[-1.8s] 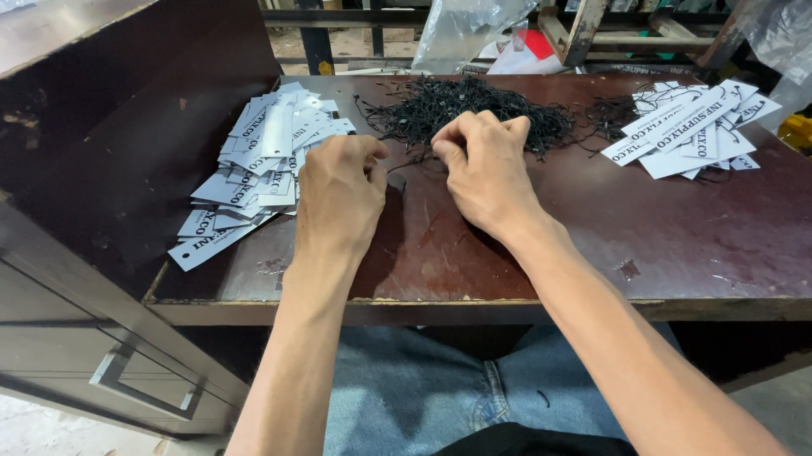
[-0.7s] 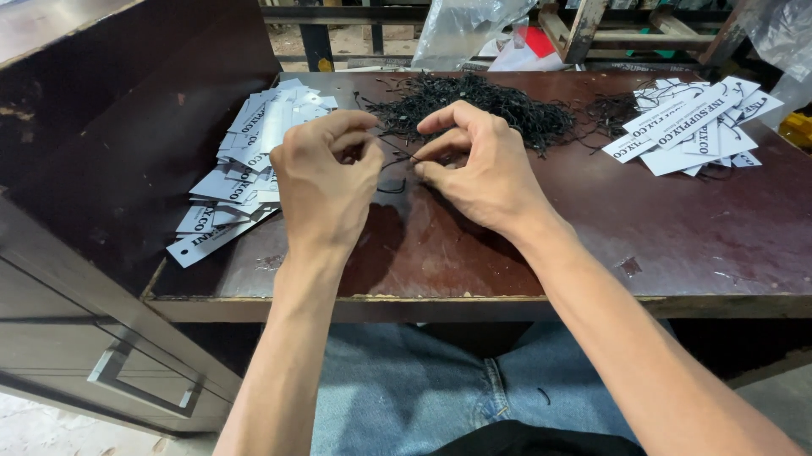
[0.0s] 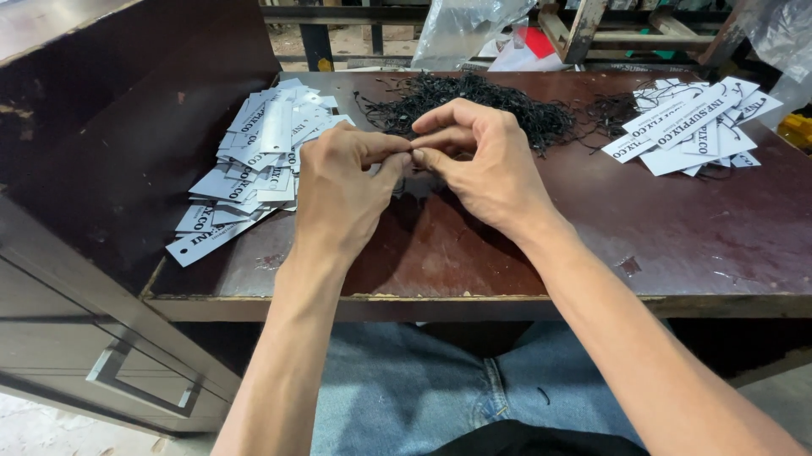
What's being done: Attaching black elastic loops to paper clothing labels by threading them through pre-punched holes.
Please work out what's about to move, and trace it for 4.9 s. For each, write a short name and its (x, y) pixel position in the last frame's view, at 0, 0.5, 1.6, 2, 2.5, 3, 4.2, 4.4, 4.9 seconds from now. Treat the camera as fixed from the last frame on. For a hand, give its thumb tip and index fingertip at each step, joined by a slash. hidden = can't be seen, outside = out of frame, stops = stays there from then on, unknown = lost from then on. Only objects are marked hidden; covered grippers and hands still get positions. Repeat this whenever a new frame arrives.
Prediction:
white paper clothing label: (277, 125) (277, 125) (277, 125) (277, 125) (277, 125) (277, 125) (360, 117) (411, 124) (438, 123)
black elastic loop: (409, 153) (373, 133) (358, 186) (419, 164) (448, 161) hidden (434, 152) (422, 161) (417, 149)
left hand: (397, 159)/(410, 143) (345, 136)/(347, 115) (338, 117)/(348, 112) (416, 173)/(431, 164) (452, 228)/(468, 228) (395, 160)/(403, 154) (336, 113)/(344, 114) (394, 149)/(392, 123) (400, 158)/(410, 120)
right hand: (410, 158)/(406, 131) (424, 152)/(422, 133) (419, 130)/(406, 140) (411, 129)/(409, 131) (445, 96)/(446, 94) (467, 87)/(469, 80) (443, 115)/(436, 116) (422, 137)/(422, 145) (414, 144)/(414, 148)

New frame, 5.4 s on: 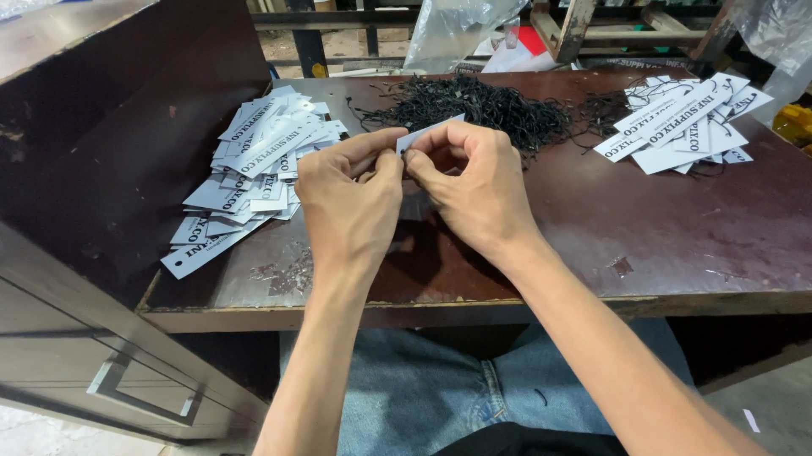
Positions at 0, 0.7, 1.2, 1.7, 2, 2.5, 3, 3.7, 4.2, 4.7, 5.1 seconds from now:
white paper clothing label: (429, 130) (410, 126) (413, 140) (408, 114) (410, 122) (381, 168) (360, 194) (329, 144) (374, 143) (633, 83) (675, 115)
black elastic loop: (403, 157) (407, 163) (406, 168) (412, 146) (411, 146) (398, 163) (392, 141) (362, 163) (389, 177) hidden hidden
left hand: (386, 162)/(410, 129) (401, 144)/(413, 133) (392, 139)/(404, 135) (406, 139)/(416, 139) (401, 136)/(411, 135) (360, 203)/(411, 132) (377, 157)/(376, 168) (310, 120)/(298, 128) (367, 115)/(354, 124) (359, 148)/(358, 147) (357, 149)/(361, 153)
right hand: (396, 152)/(403, 156) (405, 143)/(397, 148) (418, 156)/(428, 124) (405, 152)/(400, 139) (409, 146)/(392, 138) (413, 161)/(392, 173) (403, 141)/(396, 139) (449, 191)/(441, 185) (413, 196)/(405, 196) (615, 116)/(622, 117) (654, 94)/(654, 111)

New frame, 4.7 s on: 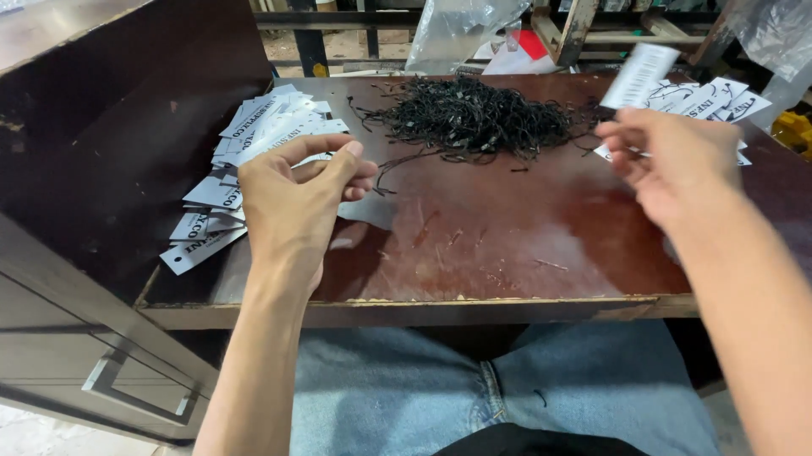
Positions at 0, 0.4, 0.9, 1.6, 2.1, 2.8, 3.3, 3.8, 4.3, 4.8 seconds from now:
white paper clothing label: (637, 80) (680, 112) stops
black elastic loop: hidden hidden hidden hidden (355, 107) (355, 107) (355, 107) (355, 107) (353, 107) (363, 128)
left hand: (361, 144)/(360, 144) (359, 145)/(363, 149) (351, 156)/(362, 161) (382, 184)/(400, 157) (341, 152)/(354, 160) (355, 176)/(356, 159) (353, 169)/(360, 156) (361, 180)/(369, 167) (365, 176)/(377, 178) (353, 165)/(358, 148)
right hand: (616, 117)/(622, 118) (655, 96)/(654, 113) (410, 167)/(398, 161) (406, 157)/(396, 171) (415, 165)/(419, 137) (449, 151)/(442, 148) (426, 135)/(411, 125) (444, 147)/(445, 142) (358, 115)/(366, 120) (376, 108)/(378, 117)

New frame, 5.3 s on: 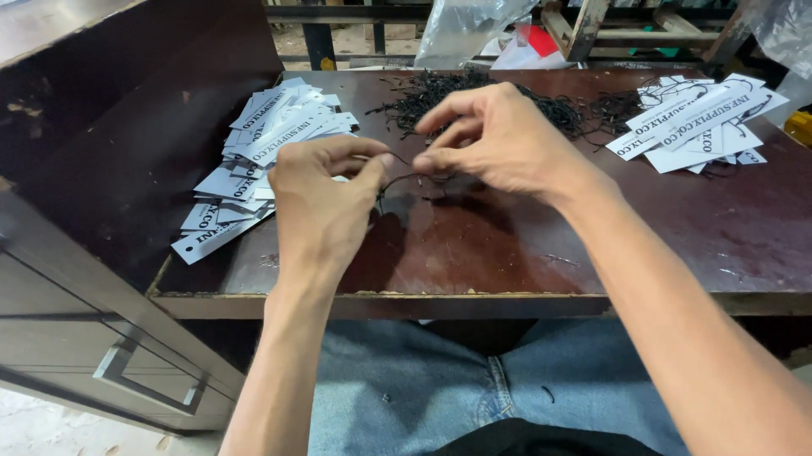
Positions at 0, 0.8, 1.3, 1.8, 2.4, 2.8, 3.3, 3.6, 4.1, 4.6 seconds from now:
white paper clothing label: (291, 132) (291, 132) hidden hidden (303, 127) (297, 118) (397, 162) (409, 179) stops
black elastic loop: (403, 161) (384, 169) (402, 143) (437, 144) (418, 172) (418, 172) (437, 170) (439, 167) (445, 165) (447, 161)
left hand: (388, 158)/(395, 158) (360, 158)/(366, 151) (381, 139)/(395, 126) (382, 160)/(394, 150) (286, 152)/(284, 120) (274, 125)/(288, 120) (390, 151)/(399, 141) (414, 151)/(411, 130) (420, 148)/(414, 125) (424, 137)/(418, 125)
right hand: (410, 173)/(412, 139) (405, 157)/(409, 167) (405, 149)/(409, 152) (472, 88)/(471, 87) (441, 133)/(463, 125) (443, 130)/(448, 117) (431, 138)/(441, 128) (424, 142)/(431, 132) (433, 139)/(465, 123) (433, 137)/(435, 125)

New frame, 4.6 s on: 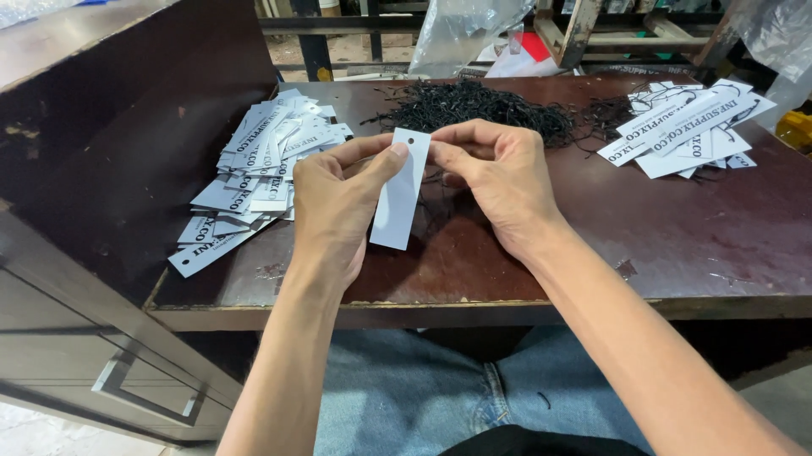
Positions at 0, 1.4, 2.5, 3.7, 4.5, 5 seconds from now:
white paper clothing label: (400, 189) (410, 204) (342, 134) (374, 142) (414, 140) (596, 65)
black elastic loop: (433, 175) (424, 157) (355, 124) (348, 194) (371, 170) hidden
left hand: (412, 151)/(407, 137) (418, 166)/(412, 153) (310, 124)/(303, 129) (315, 131)/(333, 101) (358, 141)/(366, 122) (393, 163)/(403, 154)
right hand: (422, 149)/(424, 137) (416, 140)/(411, 159) (447, 130)/(440, 131) (426, 159)/(425, 157) (461, 178)/(449, 175) (585, 125)/(594, 115)

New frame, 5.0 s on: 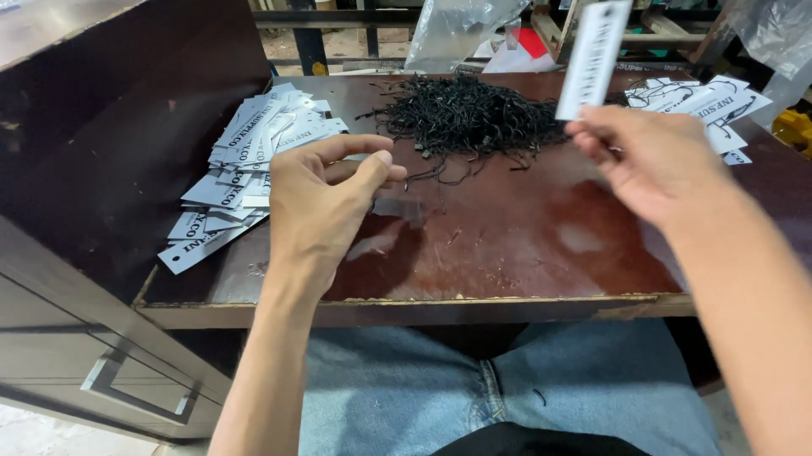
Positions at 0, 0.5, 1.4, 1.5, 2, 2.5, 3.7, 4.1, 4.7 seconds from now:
white paper clothing label: (594, 60) (698, 104) (686, 107) stops
black elastic loop: hidden (440, 168) (440, 168) (440, 168) (440, 168) (430, 163) (417, 182) (434, 212) (440, 206)
left hand: (388, 157)/(398, 148) (341, 145)/(354, 147) (398, 164)/(398, 168) (395, 162)/(397, 167) (382, 158)/(393, 161) (378, 158)/(389, 154) (413, 180)/(409, 161) (441, 220)/(440, 216) (320, 147)/(332, 150)
right hand: (582, 121)/(591, 111) (680, 118)/(712, 132) (408, 142)/(411, 140) (410, 141)/(414, 144) (475, 130)/(455, 122) (428, 144)/(426, 150) (421, 147)/(406, 193) (454, 126)/(445, 135) (464, 117)/(462, 127)

